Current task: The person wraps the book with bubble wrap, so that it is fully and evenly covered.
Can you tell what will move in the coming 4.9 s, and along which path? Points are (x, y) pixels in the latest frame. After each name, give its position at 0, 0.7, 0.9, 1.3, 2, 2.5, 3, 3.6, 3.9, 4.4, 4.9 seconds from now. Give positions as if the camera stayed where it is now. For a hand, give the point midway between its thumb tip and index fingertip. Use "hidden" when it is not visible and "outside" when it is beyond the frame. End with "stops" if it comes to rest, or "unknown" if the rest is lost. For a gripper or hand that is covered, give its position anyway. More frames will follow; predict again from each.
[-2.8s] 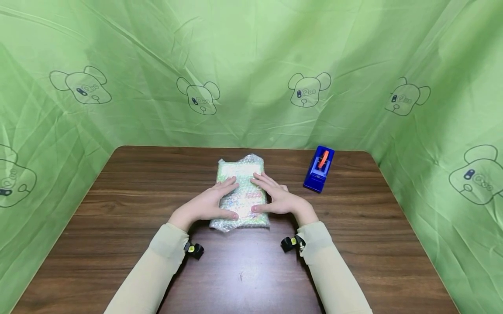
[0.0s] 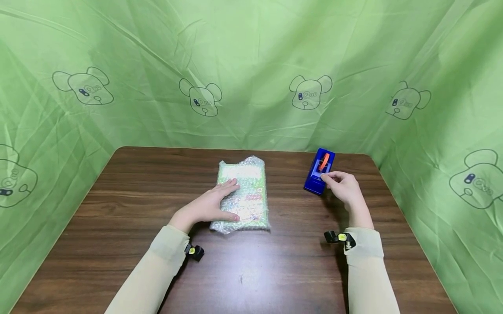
piece of clear tape: hidden (320, 174) (319, 174) (319, 171) (317, 174) (313, 182) (314, 182) (314, 184) stops
right hand: (323, 177) (322, 176) (321, 176) (320, 175) (317, 179) (314, 188) (311, 190) (314, 192) stops

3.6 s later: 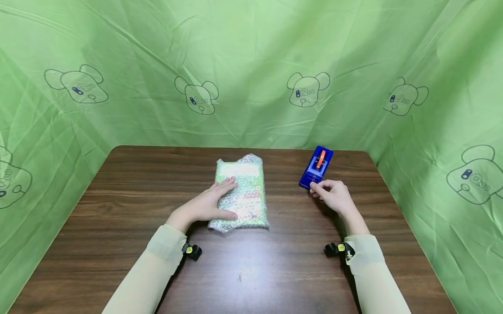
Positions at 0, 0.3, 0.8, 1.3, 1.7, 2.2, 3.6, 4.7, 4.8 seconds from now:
piece of clear tape: (312, 181) (313, 182) (314, 182) (314, 183) (314, 183) (313, 188) (289, 196) (253, 188) (252, 188)
right hand: (312, 189) (314, 189) (314, 190) (315, 190) (316, 190) (316, 195) (291, 201) (257, 191) (256, 190)

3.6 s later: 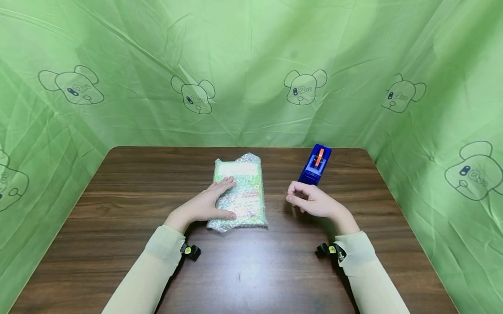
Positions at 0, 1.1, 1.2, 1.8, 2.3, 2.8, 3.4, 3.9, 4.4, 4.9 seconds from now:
piece of clear tape: (288, 194) (251, 187) (250, 188) (245, 181) stops
right hand: (290, 200) (255, 190) (254, 190) (250, 184) (247, 184) (249, 184) (251, 184) (252, 182) (256, 176) (257, 179)

